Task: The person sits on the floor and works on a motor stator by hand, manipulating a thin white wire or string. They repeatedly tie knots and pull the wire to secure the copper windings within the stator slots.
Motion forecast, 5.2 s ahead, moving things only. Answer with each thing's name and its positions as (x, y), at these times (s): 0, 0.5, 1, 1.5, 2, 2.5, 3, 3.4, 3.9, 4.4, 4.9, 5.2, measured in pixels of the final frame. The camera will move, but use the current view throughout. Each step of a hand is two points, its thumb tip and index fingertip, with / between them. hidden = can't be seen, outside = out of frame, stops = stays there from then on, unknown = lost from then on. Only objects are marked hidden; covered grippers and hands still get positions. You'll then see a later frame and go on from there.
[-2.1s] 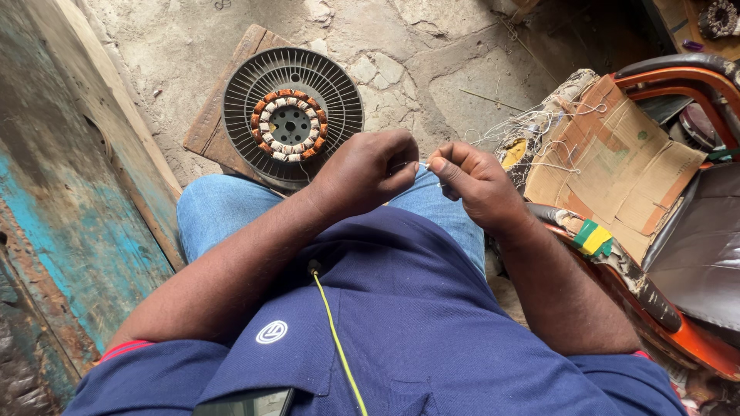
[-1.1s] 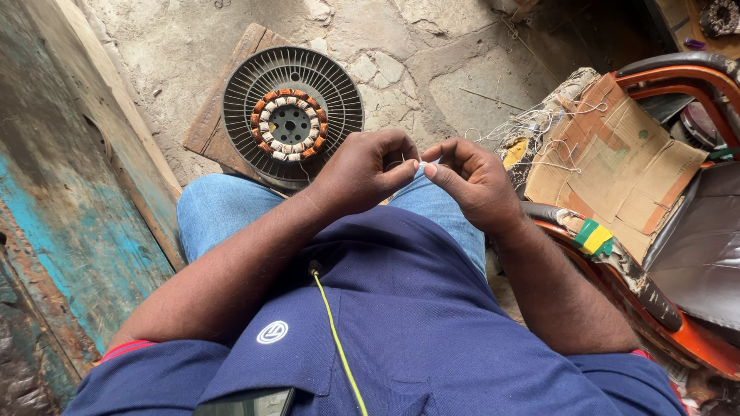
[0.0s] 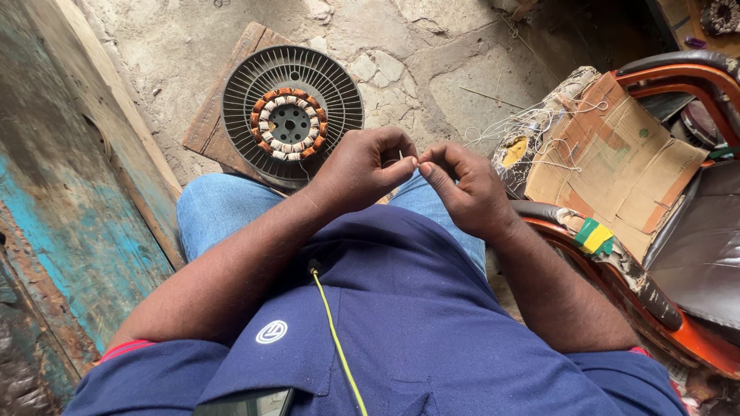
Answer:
right hand: (423, 168)/(421, 162) (428, 166)/(424, 164) (427, 167)/(421, 167) (425, 172)/(424, 171) (428, 165)/(423, 166) (426, 172)/(423, 157) (428, 167)/(426, 160) (429, 166)/(429, 162) (428, 172)/(430, 170) (427, 173)/(439, 148) (422, 167)/(425, 158) (424, 163)/(427, 158)

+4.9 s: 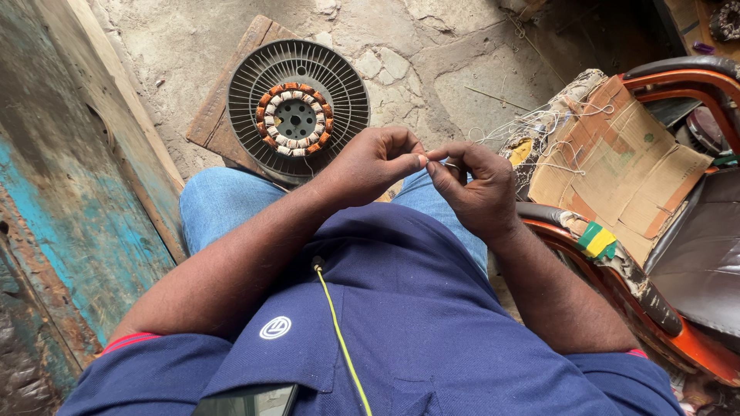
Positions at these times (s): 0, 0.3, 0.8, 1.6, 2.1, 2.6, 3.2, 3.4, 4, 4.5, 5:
thin white string: (427, 162) (425, 161) (424, 164) (426, 160) (426, 164) (424, 166) (424, 162) (423, 161) (419, 158) (416, 156) (415, 147)
left hand: (423, 161)/(419, 164) (422, 161)/(418, 164) (421, 169)/(416, 167) (420, 164)/(419, 153) (422, 172)/(417, 161) (421, 165)/(412, 159) (420, 158)/(417, 155) (417, 155)/(415, 156) (401, 138)/(401, 142) (397, 129)/(397, 134) (422, 150)/(417, 150)

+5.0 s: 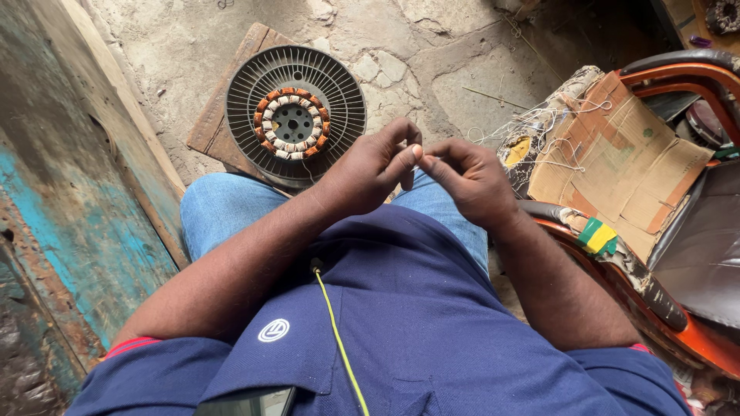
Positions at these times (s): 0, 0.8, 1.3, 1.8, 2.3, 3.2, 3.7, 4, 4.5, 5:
thin white string: (412, 148) (427, 157) (435, 167) (439, 167) (439, 168) (443, 199) (443, 206) (444, 205) (435, 198) (437, 191)
left hand: (418, 150)/(414, 150) (418, 166)/(414, 163) (421, 169)/(418, 171) (424, 171)/(420, 173) (428, 172)/(421, 170) (426, 205)/(427, 202) (432, 210)/(424, 213) (431, 210)/(423, 211) (420, 204)/(415, 207) (415, 205)/(414, 205)
right hand: (426, 162)/(418, 159) (434, 161)/(438, 161) (449, 165)/(456, 156) (453, 165)/(461, 161) (450, 171)/(455, 157) (516, 166)/(500, 186) (514, 162)/(501, 184) (513, 160)/(500, 181) (503, 162)/(490, 178) (462, 207)/(468, 154)

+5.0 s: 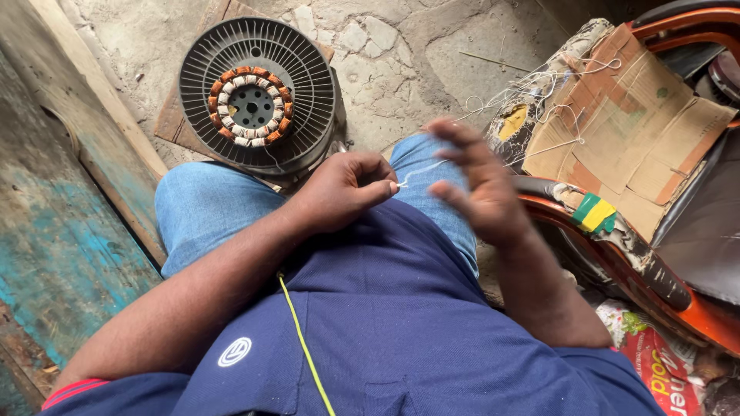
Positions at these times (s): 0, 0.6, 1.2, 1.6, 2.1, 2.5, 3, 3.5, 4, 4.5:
thin white string: (416, 172) (406, 181) (427, 163) (452, 155) (449, 156) (442, 169) (433, 170) (433, 172) (433, 175) (429, 169)
left hand: (392, 189)/(392, 188) (396, 186)/(396, 184) (392, 172)/(385, 176) (395, 177)/(386, 183) (391, 169)/(381, 175) (391, 188)/(392, 161) (426, 197)/(429, 159) (426, 185)/(422, 170) (428, 188)/(425, 172) (418, 180)/(413, 171)
right hand: (441, 190)/(447, 131) (415, 187)/(420, 177) (453, 161)/(458, 154) (478, 153)/(485, 147) (478, 159)/(486, 152) (471, 172)/(479, 168) (446, 174)/(454, 167) (452, 175)/(460, 168) (447, 178)/(456, 173) (443, 176)/(450, 172)

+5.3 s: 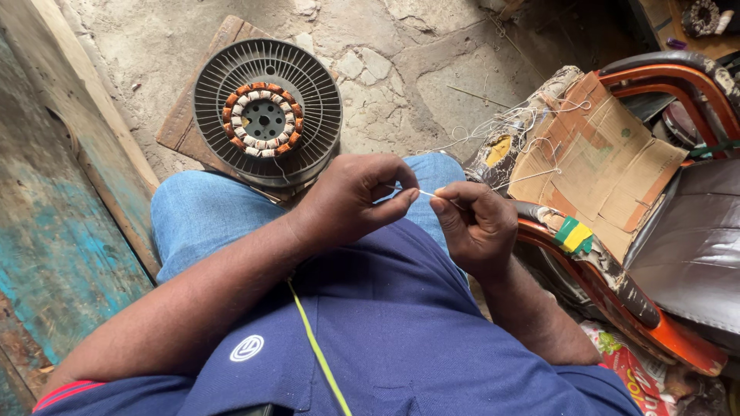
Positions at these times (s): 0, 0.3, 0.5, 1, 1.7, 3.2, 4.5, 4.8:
thin white string: (427, 194) (429, 197) (426, 200) (436, 199) (561, 281) (543, 251) (368, 161) (378, 162)
left hand: (415, 198)/(409, 191) (419, 203)/(414, 194) (421, 196)/(413, 190) (419, 201)/(415, 191) (353, 389)/(384, 372) (269, 365)/(293, 358) (351, 166)/(338, 155) (355, 164)/(339, 153)
right hand: (437, 201)/(444, 196) (434, 201)/(443, 196) (431, 206)/(437, 204) (445, 205)/(457, 199) (589, 347)/(617, 343) unknown

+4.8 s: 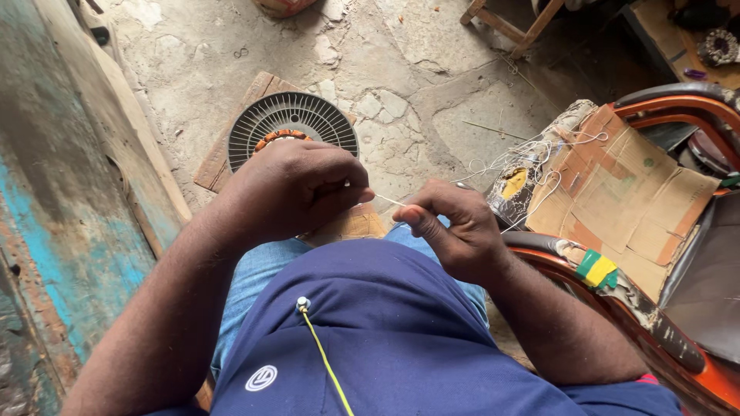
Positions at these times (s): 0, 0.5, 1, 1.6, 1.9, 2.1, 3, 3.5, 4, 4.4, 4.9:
thin white string: (390, 200) (417, 174) (423, 101) (426, 187) (414, 161) (371, 99) (388, 196) (365, 189) (382, 147) (422, 116) (431, 191)
left hand: (368, 202)/(353, 193) (327, 157)/(310, 151) (137, 47)/(126, 58) (413, 179)/(394, 174) (371, 136)/(351, 133) (194, 43)/(190, 50) (381, 172)/(379, 176) (319, 156)/(320, 156) unknown
right hand: (407, 214)/(402, 219) (507, 197)/(500, 200) (644, 181)/(639, 177) (453, 180)/(435, 177) (463, 184)/(455, 189) (542, 152)/(532, 158) (389, 196)/(398, 193) (404, 207)/(410, 203) (619, 164)/(615, 174) (687, 167)/(677, 175) (518, 304)/(486, 314)

